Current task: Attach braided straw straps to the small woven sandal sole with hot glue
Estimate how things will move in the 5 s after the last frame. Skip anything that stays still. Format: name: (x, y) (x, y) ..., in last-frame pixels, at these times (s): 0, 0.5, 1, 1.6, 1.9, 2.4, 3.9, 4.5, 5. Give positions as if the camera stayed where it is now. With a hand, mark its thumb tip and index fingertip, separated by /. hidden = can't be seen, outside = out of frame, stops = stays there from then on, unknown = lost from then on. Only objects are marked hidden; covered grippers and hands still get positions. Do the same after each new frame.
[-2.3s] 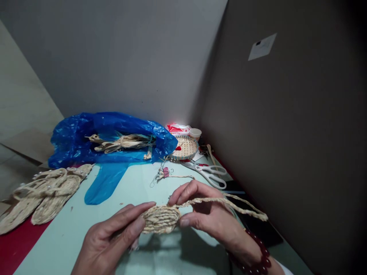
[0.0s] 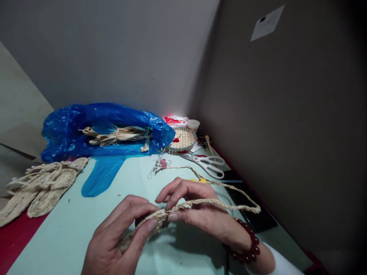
small woven sandal sole: (148, 227) (147, 229) (148, 225) (153, 235) (155, 240) (156, 238) (155, 209) (156, 214) (163, 206)
long braided straw strap: (227, 206) (221, 198) (228, 193) (227, 187) (227, 188) (229, 189) (225, 180) (231, 184) (232, 186)
right hand: (166, 220)/(170, 214) (164, 216)/(166, 219) (164, 210)/(174, 199) (167, 204)/(172, 194) (166, 203)/(171, 196) (169, 200)/(171, 195) (170, 177)/(163, 168) (172, 177)/(166, 173) (172, 185)/(175, 181)

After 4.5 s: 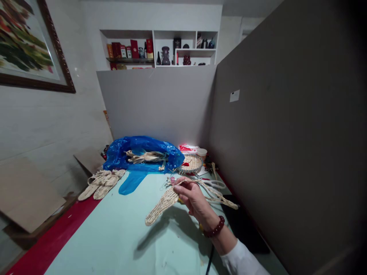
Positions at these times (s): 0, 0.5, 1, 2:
small woven sandal sole: (162, 206) (166, 200) (160, 212) (161, 218)
long braided straw strap: (217, 196) (212, 193) (208, 195) (208, 200)
right hand: (175, 183)/(172, 181) (173, 187)/(177, 187) (168, 197)/(171, 196) (167, 200)/(170, 203)

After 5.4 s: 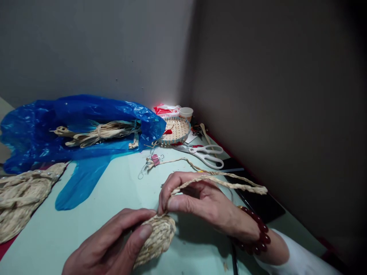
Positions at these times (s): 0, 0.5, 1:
small woven sandal sole: (153, 240) (147, 235) (143, 231)
long braided straw strap: (227, 183) (207, 157) (67, 220)
right hand: (160, 201)/(164, 207) (205, 132)/(195, 141) (83, 203)/(87, 198)

